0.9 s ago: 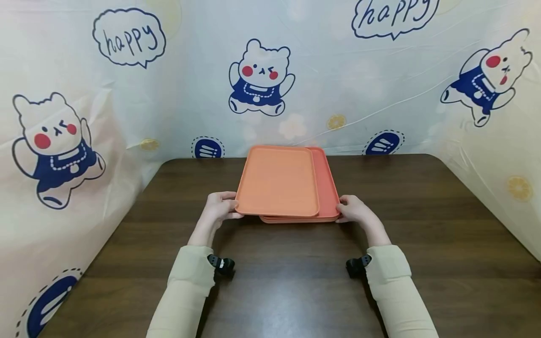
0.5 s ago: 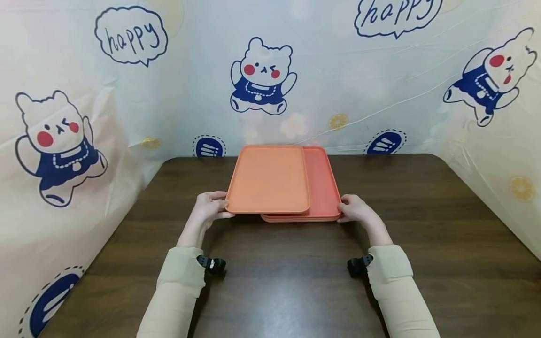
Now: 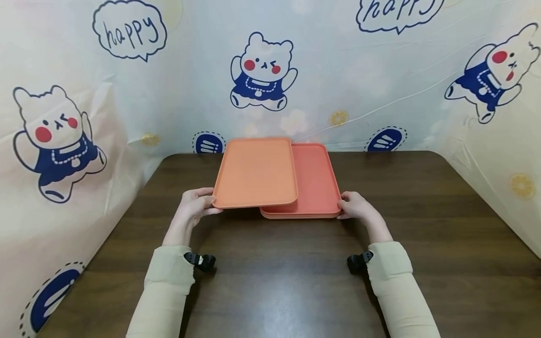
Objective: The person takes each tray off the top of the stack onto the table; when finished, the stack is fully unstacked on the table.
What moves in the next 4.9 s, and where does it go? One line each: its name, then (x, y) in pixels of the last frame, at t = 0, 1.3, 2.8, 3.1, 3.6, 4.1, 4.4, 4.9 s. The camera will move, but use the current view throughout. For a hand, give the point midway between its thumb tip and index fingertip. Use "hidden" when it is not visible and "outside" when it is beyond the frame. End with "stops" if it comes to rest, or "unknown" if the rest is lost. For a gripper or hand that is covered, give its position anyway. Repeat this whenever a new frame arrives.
orange tray: (256, 172) (224, 176) (209, 178) (207, 178) (204, 179) stops
left hand: (207, 194) (174, 199) (158, 199) (157, 199) (152, 198) (149, 197) (146, 198) (144, 207)

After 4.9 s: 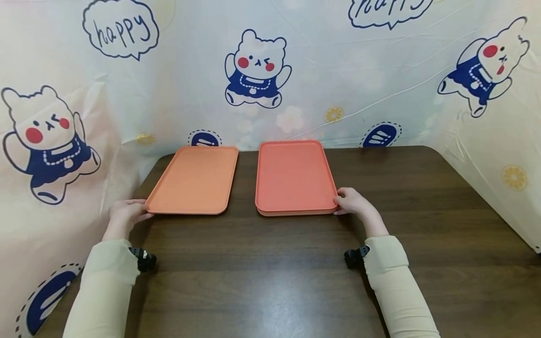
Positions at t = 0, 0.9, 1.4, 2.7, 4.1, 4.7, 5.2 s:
left hand: (139, 207) (138, 209) (137, 209) (168, 177) (214, 179) (229, 181) (237, 181)

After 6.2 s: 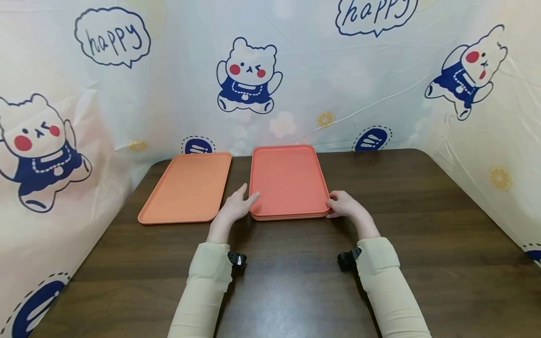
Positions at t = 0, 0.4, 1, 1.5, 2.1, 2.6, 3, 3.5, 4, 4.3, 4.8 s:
coral red tray: (287, 180) (287, 180) (287, 180) (287, 180) (284, 180) (282, 180) (278, 181) (272, 181) (266, 181) (263, 181) (258, 181)
left hand: (243, 187) (244, 191) (246, 203) (243, 202) (240, 203) (237, 202) (233, 202) (227, 203) (220, 204) (217, 204) (211, 202)
right hand: (318, 202) (318, 201) (318, 202) (318, 201) (315, 201) (312, 202) (309, 202) (302, 203) (296, 204) (293, 204) (288, 206)

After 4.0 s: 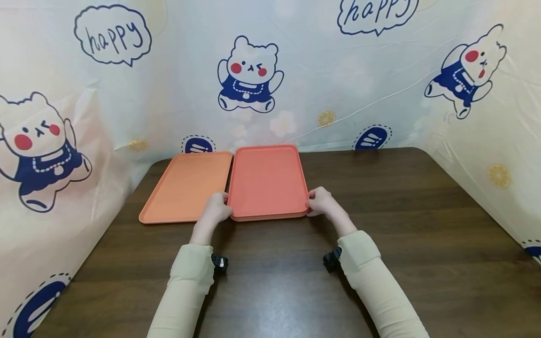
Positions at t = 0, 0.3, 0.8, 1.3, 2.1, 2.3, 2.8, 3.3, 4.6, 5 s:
coral red tray: (268, 180) (264, 180) (260, 180) (256, 180) (252, 180) (253, 180) (253, 180) (256, 180) (265, 176) (281, 172)
left hand: (221, 203) (218, 203) (212, 202) (208, 200) (203, 200) (203, 201) (204, 201) (206, 203) (213, 197) (211, 198)
right hand: (297, 203) (295, 203) (289, 205) (284, 206) (283, 206) (283, 206) (282, 205) (284, 202) (295, 192) (312, 190)

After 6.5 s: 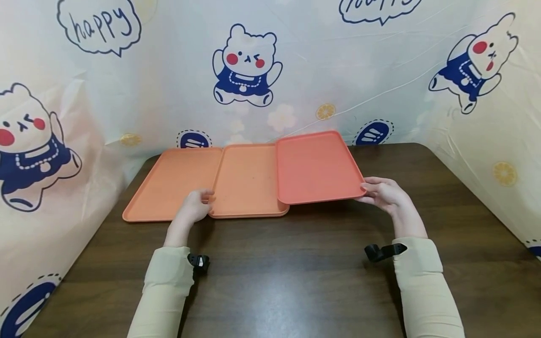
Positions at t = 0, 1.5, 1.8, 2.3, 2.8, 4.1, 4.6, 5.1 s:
coral red tray: (318, 167) (329, 172) (328, 173) (328, 175) stops
right hand: (352, 182) (365, 184) (363, 187) (361, 192) (361, 192) (360, 183) (357, 184) (353, 184)

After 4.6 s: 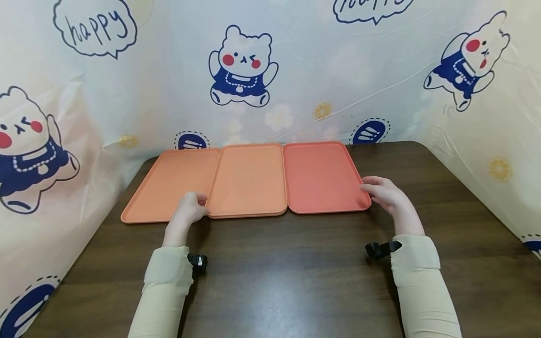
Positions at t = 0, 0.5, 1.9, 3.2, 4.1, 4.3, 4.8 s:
right hand: (354, 183) (350, 183) (323, 187) (292, 184) (280, 184) (277, 186) (276, 193)

